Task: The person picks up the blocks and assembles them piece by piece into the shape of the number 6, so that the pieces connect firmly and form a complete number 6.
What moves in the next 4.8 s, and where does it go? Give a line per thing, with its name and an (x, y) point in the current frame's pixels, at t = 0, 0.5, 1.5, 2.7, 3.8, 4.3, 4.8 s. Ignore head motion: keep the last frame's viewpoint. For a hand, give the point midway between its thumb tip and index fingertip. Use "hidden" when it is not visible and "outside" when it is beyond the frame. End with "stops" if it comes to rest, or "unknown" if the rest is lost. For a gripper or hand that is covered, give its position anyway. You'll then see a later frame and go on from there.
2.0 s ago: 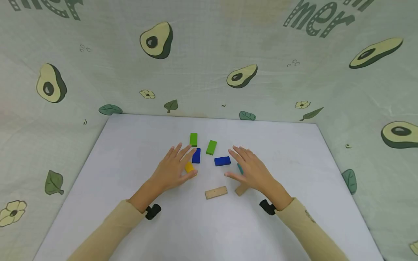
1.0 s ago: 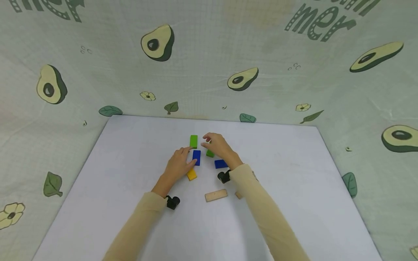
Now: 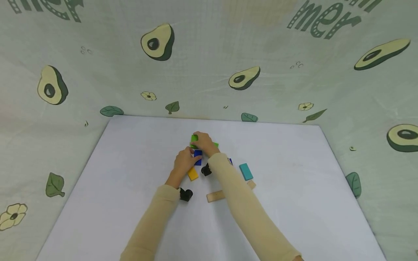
green block: (194, 141) (195, 140) (205, 143) stops
left hand: (197, 156) (197, 156) (196, 154) (199, 154) (193, 155) (187, 163) (189, 170)
right hand: (193, 139) (194, 139) (207, 141) (208, 143) (207, 139) (206, 155) (208, 182)

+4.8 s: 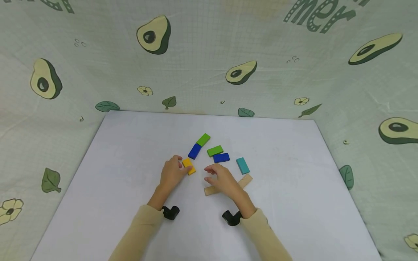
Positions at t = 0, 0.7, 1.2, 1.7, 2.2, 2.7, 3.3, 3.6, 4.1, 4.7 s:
long plain wooden block: (213, 190) (213, 189) (213, 190) (213, 189) (213, 190) (211, 189) (209, 187) (205, 185) (200, 183) (194, 180)
right hand: (206, 176) (211, 193) (213, 192) (214, 192) (212, 193) (211, 192) (209, 189) (206, 187) (200, 185) (194, 182)

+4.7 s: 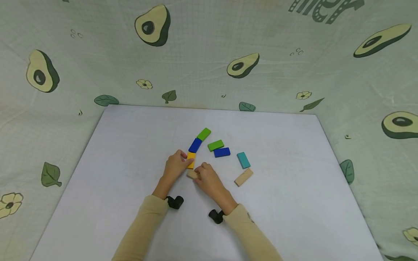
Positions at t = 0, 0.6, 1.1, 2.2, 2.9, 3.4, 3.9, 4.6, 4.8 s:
right hand: (195, 178) (193, 178) (194, 178) (222, 174) (243, 176) (246, 177) (245, 178) stops

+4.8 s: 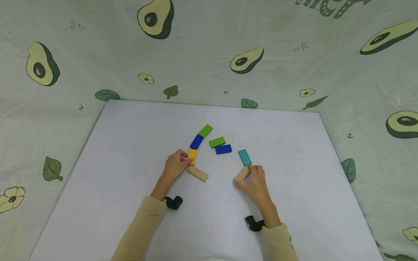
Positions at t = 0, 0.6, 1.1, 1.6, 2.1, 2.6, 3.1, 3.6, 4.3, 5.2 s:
long plain wooden block: (242, 174) (230, 171) (217, 172) (215, 174) stops
teal block: (245, 157) (245, 157) (245, 157) (245, 157) (245, 157) (245, 157) (245, 157) (245, 157) (244, 156) (234, 158)
right hand: (244, 176) (231, 173) (218, 174) (216, 177) (216, 177) (217, 177) (223, 170) (242, 157) (247, 158) (236, 160)

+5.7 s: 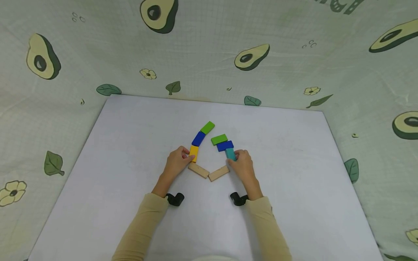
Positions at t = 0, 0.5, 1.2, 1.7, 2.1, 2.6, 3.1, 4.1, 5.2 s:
right hand: (233, 158) (232, 158) (231, 159) (231, 160) (234, 155) (234, 145) (230, 144) (228, 146) (224, 150)

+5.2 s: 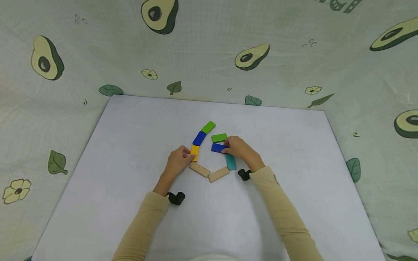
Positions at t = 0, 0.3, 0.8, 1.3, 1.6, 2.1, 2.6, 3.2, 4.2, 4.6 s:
green block: (219, 138) (219, 138) (219, 138) (219, 138) (219, 138) (219, 138) (217, 138) (212, 140) (209, 148) (208, 148)
right hand: (224, 149) (225, 149) (227, 150) (229, 150) (230, 150) (227, 138) (220, 139) (215, 140) (210, 144) (211, 144)

